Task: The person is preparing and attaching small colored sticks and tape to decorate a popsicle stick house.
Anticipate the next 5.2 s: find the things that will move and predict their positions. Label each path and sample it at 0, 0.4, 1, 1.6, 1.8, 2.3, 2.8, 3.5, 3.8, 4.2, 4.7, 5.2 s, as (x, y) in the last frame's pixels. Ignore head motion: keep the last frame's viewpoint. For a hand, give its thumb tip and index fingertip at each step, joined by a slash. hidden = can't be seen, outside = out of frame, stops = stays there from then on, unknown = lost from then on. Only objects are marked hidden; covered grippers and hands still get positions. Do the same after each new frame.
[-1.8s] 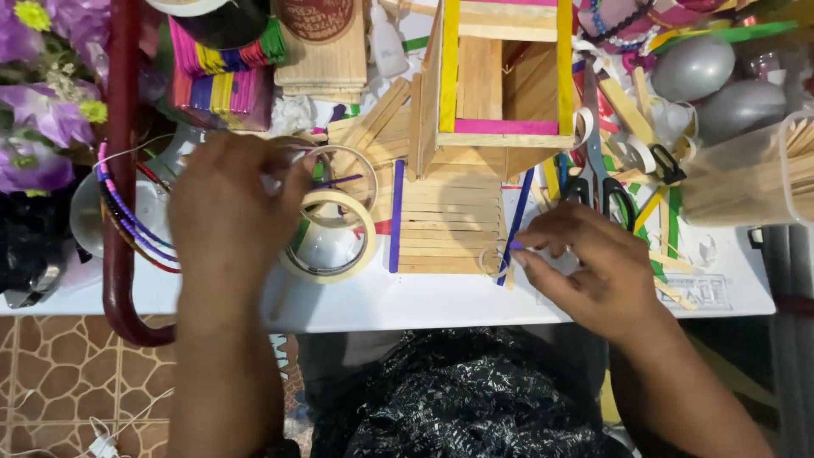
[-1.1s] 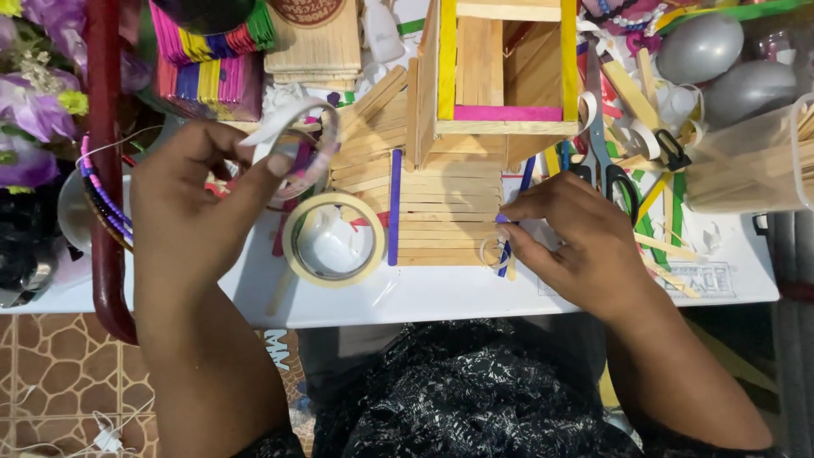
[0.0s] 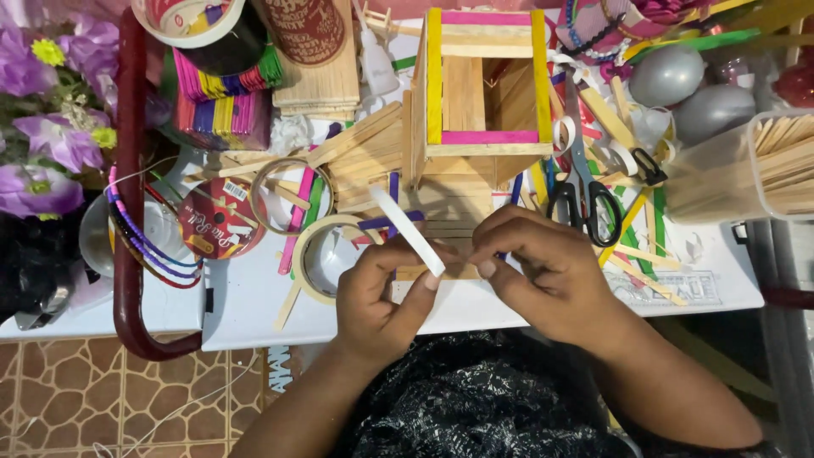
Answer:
white double-sided tape roll: (407, 232) (405, 241) (427, 228) (435, 254) (436, 247) (433, 248) (417, 270) (322, 165) stops
purple popsicle stick: (389, 220) (392, 222) (407, 235) (417, 270) (417, 270) (417, 270) (417, 270) (417, 270) (417, 270) (417, 270) (417, 270) hidden
small purple stick piece: hidden hidden hidden hidden hidden hidden hidden hidden (514, 194) (530, 176) (550, 217) (538, 220)
small piece of white tape: hidden hidden hidden hidden hidden hidden (453, 262) (523, 216) (513, 204) (522, 180) (524, 195) (526, 210)
left hand: (437, 281)/(421, 265) (446, 268)/(437, 264) (439, 292)/(426, 284) (450, 275)/(439, 266) (447, 273)/(440, 271) (448, 265)/(441, 266) (436, 287)/(429, 285) (383, 211)/(364, 193) (500, 221)/(494, 197) (508, 223)/(498, 204) (531, 244)/(528, 230) (527, 245)/(526, 231)
right hand: (489, 271)/(476, 265) (475, 276)/(461, 265) (485, 251)/(484, 249) (470, 273)/(471, 266) (473, 276)/(472, 262) (464, 274)/(467, 266) (454, 291)/(461, 286) (553, 236)/(542, 218) (540, 229)/(528, 210) (548, 206)/(583, 176) (552, 227)/(570, 215) (549, 225)/(559, 219)

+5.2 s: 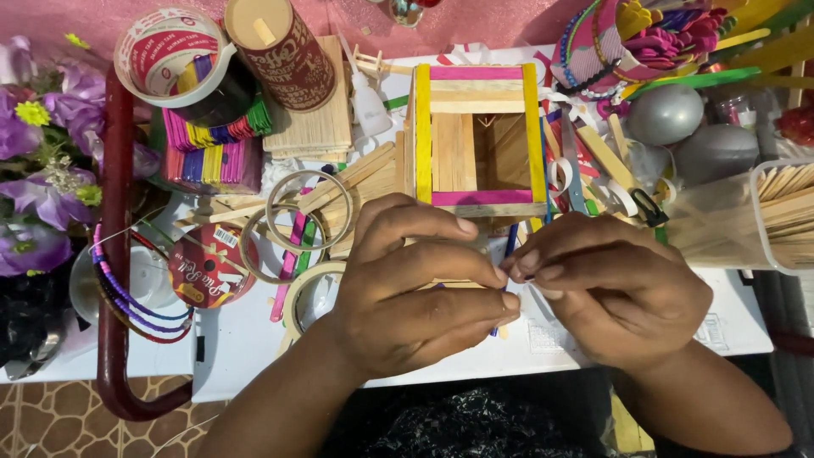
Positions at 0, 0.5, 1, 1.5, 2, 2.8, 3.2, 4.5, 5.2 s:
small purple stick piece: (527, 282) (515, 286) (515, 284) (515, 282) (515, 280) (512, 291) (510, 297) (508, 282) (511, 276)
small piece of white tape: (514, 272) (516, 289) (516, 286) (516, 284) (516, 281) hidden hidden (511, 280) (512, 274)
left hand: (515, 312)/(513, 301) (516, 305)/(502, 294) (513, 290)/(498, 287) (515, 289)/(500, 283) (514, 284)/(499, 281) (514, 285)/(513, 274) (506, 292)/(503, 302) (502, 271)/(490, 286) (509, 277)/(501, 279)
right hand: (541, 283)/(550, 280) (530, 296)/(550, 287) (525, 299)/(548, 290) (526, 298)/(545, 290) (525, 299)/(541, 292) (523, 303)/(556, 295) (530, 308)/(544, 278) (523, 291)/(548, 279) (525, 290)/(554, 268)

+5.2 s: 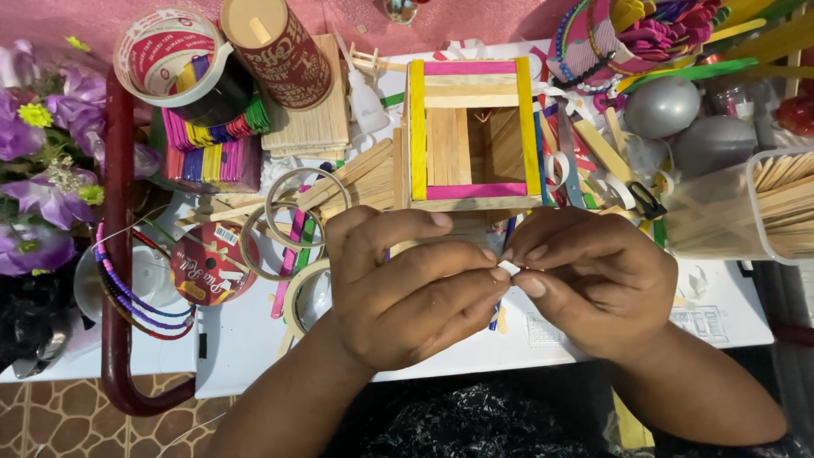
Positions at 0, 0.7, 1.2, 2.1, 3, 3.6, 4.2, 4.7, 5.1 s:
small purple stick piece: (507, 270) (507, 264) (509, 270) (483, 283) hidden hidden hidden (594, 178) (577, 161)
small piece of white tape: (509, 267) (508, 262) (510, 268) (486, 285) (532, 218) (582, 147) (595, 180) (597, 177) (579, 158)
craft knife with wooden handle: (607, 151) (607, 151) (607, 151) (607, 146) (617, 162) (674, 69) (692, 90) (720, 107) (664, 103)
left hand: (505, 270)/(496, 272) (501, 267)/(497, 265) (506, 268)/(496, 263) (482, 285)/(467, 279) (440, 256)/(432, 240) (558, 149)/(573, 131) (597, 165)/(631, 152) (574, 201)/(590, 166) (557, 185)/(555, 167)
right hand: (522, 284)/(550, 261) (521, 278)/(552, 251) (522, 279)/(553, 255) (628, 190)/(632, 172) (641, 200)/(645, 196) (675, 166)/(630, 89) (614, 191)/(617, 138) (616, 192)/(621, 166) (618, 174)/(594, 139)

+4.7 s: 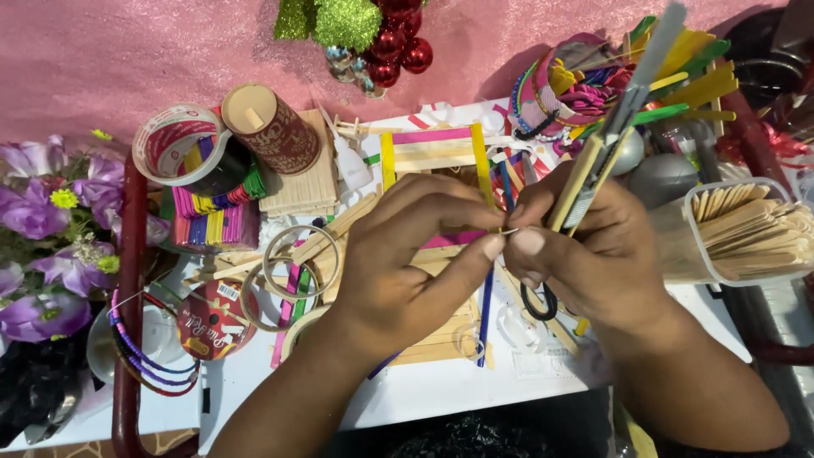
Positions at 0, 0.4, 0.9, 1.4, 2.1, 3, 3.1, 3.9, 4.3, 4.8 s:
small purple stick piece: (505, 232) (489, 219) (477, 180) (521, 198) (531, 196) (528, 207) (528, 208) (523, 202) (520, 208) (515, 221)
small piece of white tape: (507, 230) (490, 217) (480, 174) (523, 193) (534, 191) (531, 203) (531, 204) (531, 199) (522, 204) (516, 218)
craft knife with wooden handle: (594, 172) (559, 169) (557, 191) (559, 211) (564, 204) (566, 207) (565, 208) (564, 205) (562, 206) (557, 216)
left hand: (491, 250)/(494, 223) (477, 239)/(473, 225) (465, 196)/(441, 148) (503, 210)/(461, 181) (511, 210)/(471, 181) (503, 219)/(473, 182) (505, 223)/(476, 183) (500, 212)/(515, 189) (492, 230)/(482, 181) (499, 239)/(465, 200)
right hand: (528, 241)/(527, 220) (529, 226)/(508, 200) (539, 208)/(525, 176) (563, 224)/(543, 194) (566, 218)/(548, 194) (565, 225)/(548, 192) (566, 226)/(548, 196) (570, 215)/(547, 193) (560, 222)/(544, 193) (552, 231)/(538, 199)

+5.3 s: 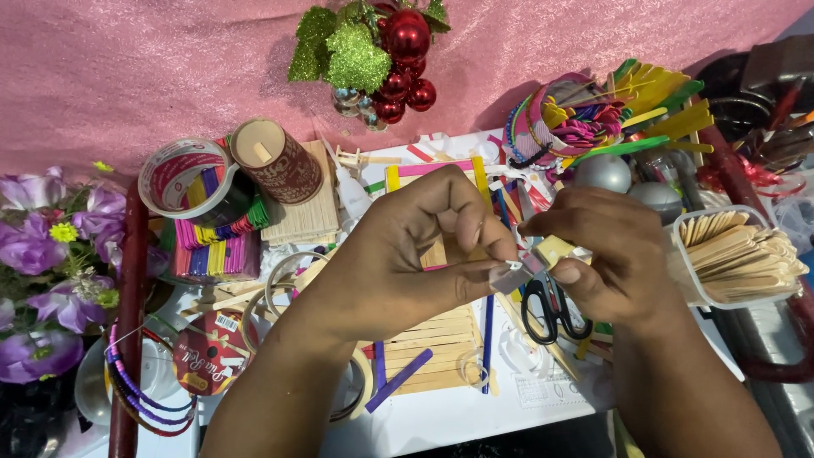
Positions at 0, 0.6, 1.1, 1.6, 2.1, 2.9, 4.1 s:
small purple stick piece: (513, 266) (512, 249) (511, 253) (514, 258) (513, 241) (512, 224) (505, 241)
small piece of white tape: (514, 265) (516, 244) (514, 249) (515, 255) (516, 238) (522, 219) (522, 233)
craft knife with wooden handle: (548, 252) (550, 246) (552, 241) (547, 245) (550, 235) (550, 225) (546, 238)
left hand: (504, 281)/(465, 249) (488, 261)/(493, 239) (487, 267)/(467, 232) (488, 273)/(455, 236) (480, 260)/(497, 233) (487, 237)/(503, 216) (485, 247)/(486, 232)
right hand: (551, 262)/(530, 238) (554, 261)/(530, 232) (549, 258)/(532, 229) (548, 258)/(528, 228) (551, 250)/(530, 223) (544, 238)/(537, 217) (535, 252)/(533, 218)

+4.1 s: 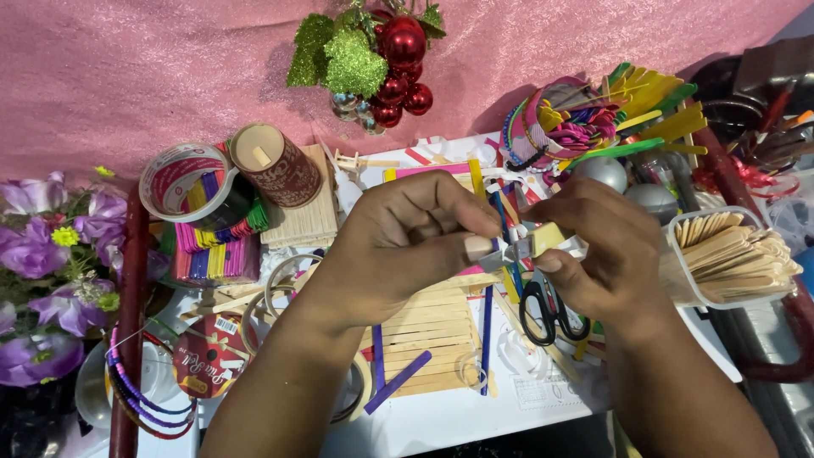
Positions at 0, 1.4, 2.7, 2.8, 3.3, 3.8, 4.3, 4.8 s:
small purple stick piece: (500, 242) (502, 239) (510, 252) (512, 250) (478, 208) (454, 222) (453, 270) (424, 264)
craft knife with wooden handle: (542, 239) (542, 234) (606, 234) (620, 236) (548, 187) (540, 183) (496, 264) (473, 286)
left hand: (481, 249)/(481, 234) (488, 247)/(496, 230) (491, 264)/(469, 230) (497, 261)/(479, 233) (474, 231)/(481, 201) (443, 239)/(450, 210) (451, 291)/(440, 269) (425, 286)/(407, 274)
right hand: (531, 253)/(529, 220) (529, 250)/(531, 214) (553, 251)/(536, 221) (550, 252)/(539, 227) (557, 219)/(524, 214) (551, 215)/(530, 234) (512, 295)/(485, 265) (483, 311)/(468, 274)

